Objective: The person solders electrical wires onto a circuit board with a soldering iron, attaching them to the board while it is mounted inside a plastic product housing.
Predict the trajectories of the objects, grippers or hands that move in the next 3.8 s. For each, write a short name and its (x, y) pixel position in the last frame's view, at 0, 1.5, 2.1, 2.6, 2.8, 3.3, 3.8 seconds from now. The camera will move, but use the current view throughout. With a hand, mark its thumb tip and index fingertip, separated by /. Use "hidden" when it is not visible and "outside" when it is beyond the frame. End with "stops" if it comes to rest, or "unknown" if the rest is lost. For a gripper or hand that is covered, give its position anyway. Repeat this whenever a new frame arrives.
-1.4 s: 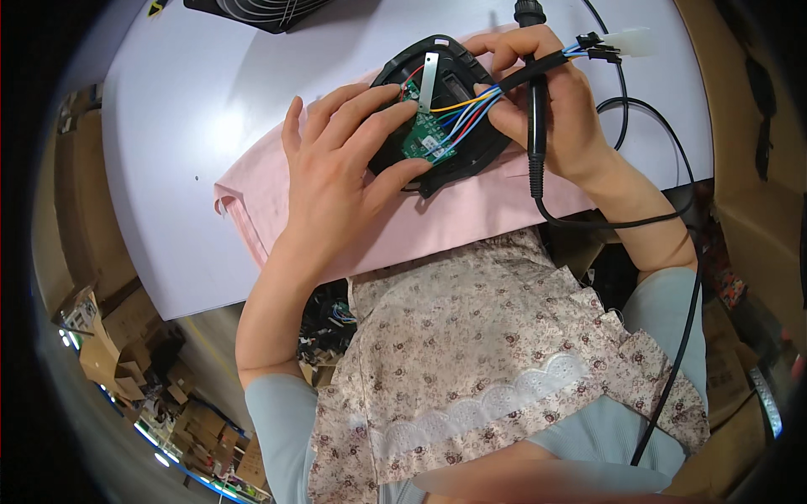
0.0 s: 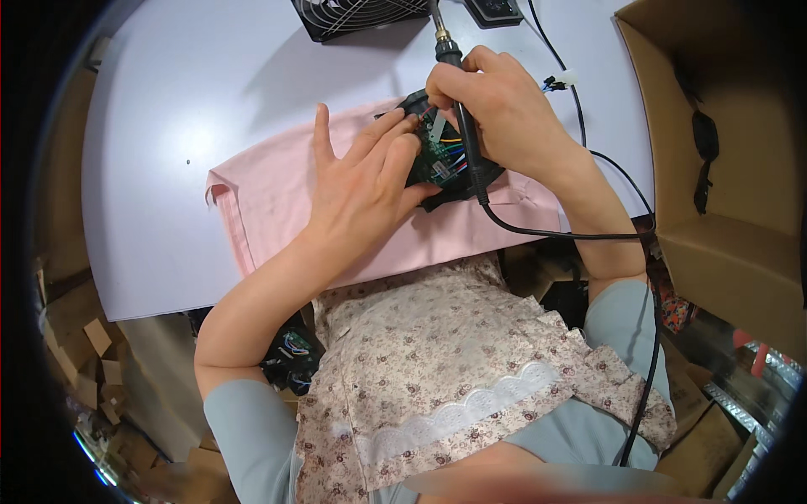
black soldering iron: (459, 94) (488, 164) (493, 186) (493, 187) (496, 186) (566, 89) (559, 101)
left hand: (424, 187)/(412, 146) (421, 188)/(430, 147) (409, 196)/(443, 169) (399, 205)/(429, 179) (405, 204)/(432, 179) (408, 209)/(439, 179) (413, 218)/(435, 188)
right hand: (457, 111)/(446, 97) (480, 192)/(469, 183) (486, 214)/(482, 208) (486, 215)/(483, 213) (488, 213)/(486, 211) (635, 82)/(562, 53) (536, 77)/(554, 94)

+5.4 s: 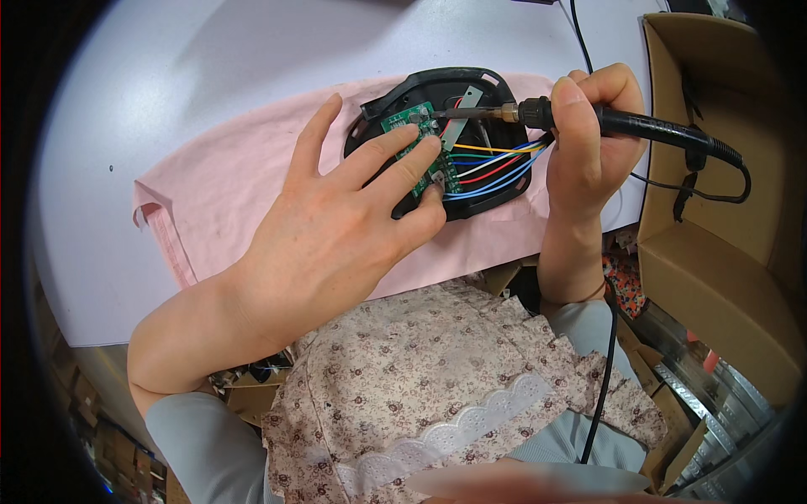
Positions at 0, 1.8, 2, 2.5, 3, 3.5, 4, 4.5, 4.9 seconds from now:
black soldering iron: (586, 118) (617, 154) (595, 187) (579, 181) (578, 177) stops
right hand: (556, 84)/(575, 109) (621, 125)/(624, 147) (573, 155)/(587, 169) (532, 154)/(554, 167) (532, 149)/(554, 164) (534, 151)/(553, 163) (534, 148)/(554, 163) (532, 149)/(552, 164) (527, 148)/(551, 163)

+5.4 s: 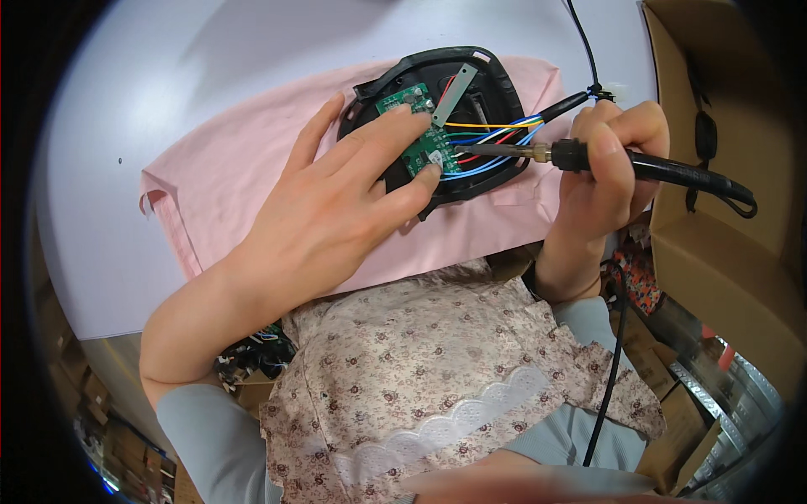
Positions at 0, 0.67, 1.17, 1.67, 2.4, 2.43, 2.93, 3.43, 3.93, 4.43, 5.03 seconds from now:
black soldering iron: (605, 160) (594, 159) (595, 156) (595, 151) (653, 149) (659, 142) (638, 152) (631, 146) (580, 139) (524, 67) (521, 123)
black plastic housing with wired circuit board: (440, 125) (438, 125) (440, 126) (441, 124) (444, 121) (444, 121) (457, 123) (474, 129) (454, 138) (404, 134) (398, 143)
right hand: (603, 130)/(607, 149) (562, 130)/(584, 151) (562, 124)/(580, 147) (558, 120)/(579, 145) (672, 144)/(665, 132) (684, 152)/(678, 130) (644, 115)/(635, 99) (628, 115)/(631, 118) (512, 131)/(533, 124) (471, 74)/(496, 61) (459, 129)/(499, 110)

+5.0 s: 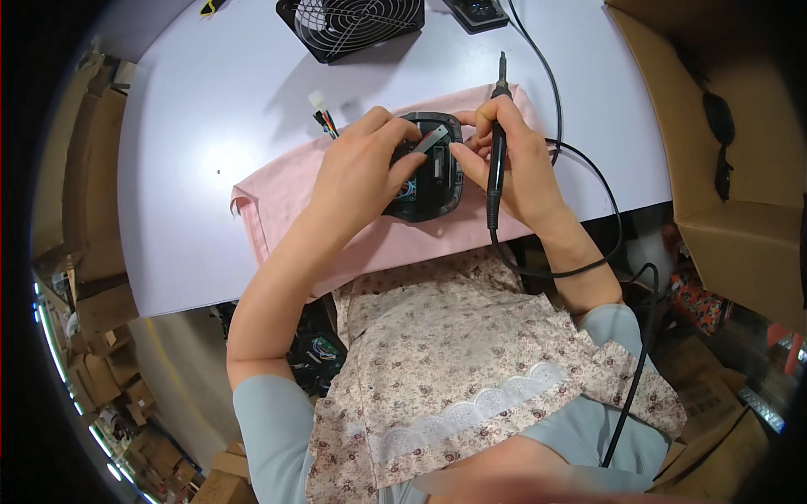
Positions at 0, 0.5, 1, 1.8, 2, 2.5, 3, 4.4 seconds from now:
black soldering iron: (499, 136) (494, 140) (496, 141) (493, 138) (493, 139) (491, 141) (490, 142) (516, 106)
left hand: (415, 154)/(408, 138) (391, 138)/(388, 133) (380, 132)/(382, 134) (384, 158)/(433, 138) (415, 160)/(445, 136) (407, 155)/(440, 132) (421, 148)/(439, 108) (434, 212)/(438, 143)
right hand: (453, 149)/(480, 130) (450, 151)/(474, 134) (452, 149)/(474, 132) (450, 148)/(469, 131) (451, 149)/(470, 131) (449, 148)/(470, 130) (447, 148)/(467, 129) (475, 92)/(481, 84)

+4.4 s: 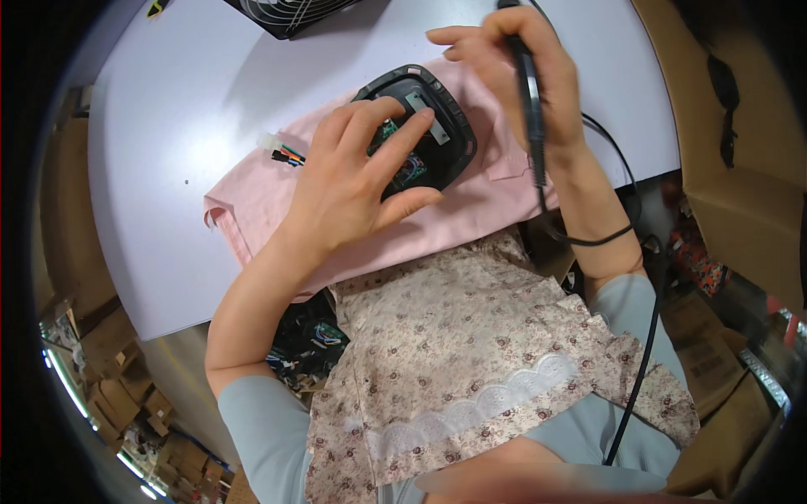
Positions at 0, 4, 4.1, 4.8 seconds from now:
right hand: (474, 54)/(480, 44) (492, 49)/(518, 74) stops

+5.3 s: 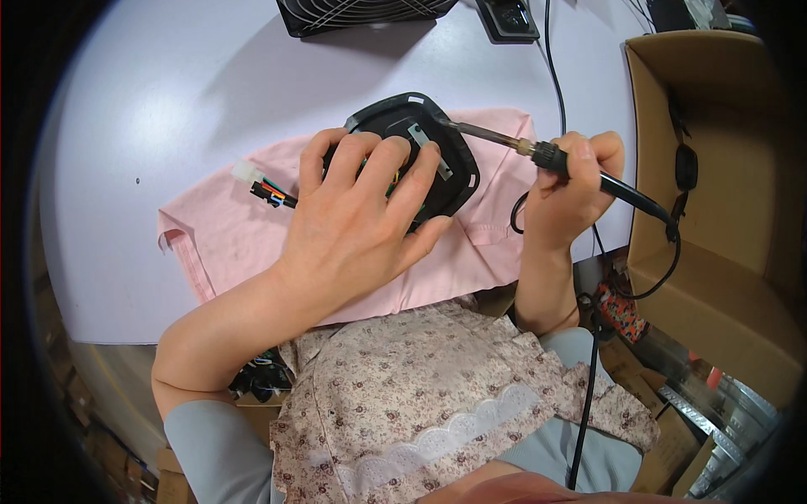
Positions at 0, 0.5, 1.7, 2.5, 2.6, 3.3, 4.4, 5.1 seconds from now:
black soldering iron: (570, 168) (577, 195) (573, 194) hidden hidden (571, 196) (606, 59) (599, 67)
black plastic housing with wired circuit board: (405, 160) (409, 159) hidden (408, 157) (408, 158) (408, 157) (421, 162) (422, 165)
right hand: (579, 139)/(577, 164) (579, 165)/(584, 191) (576, 167)/(581, 190) unknown

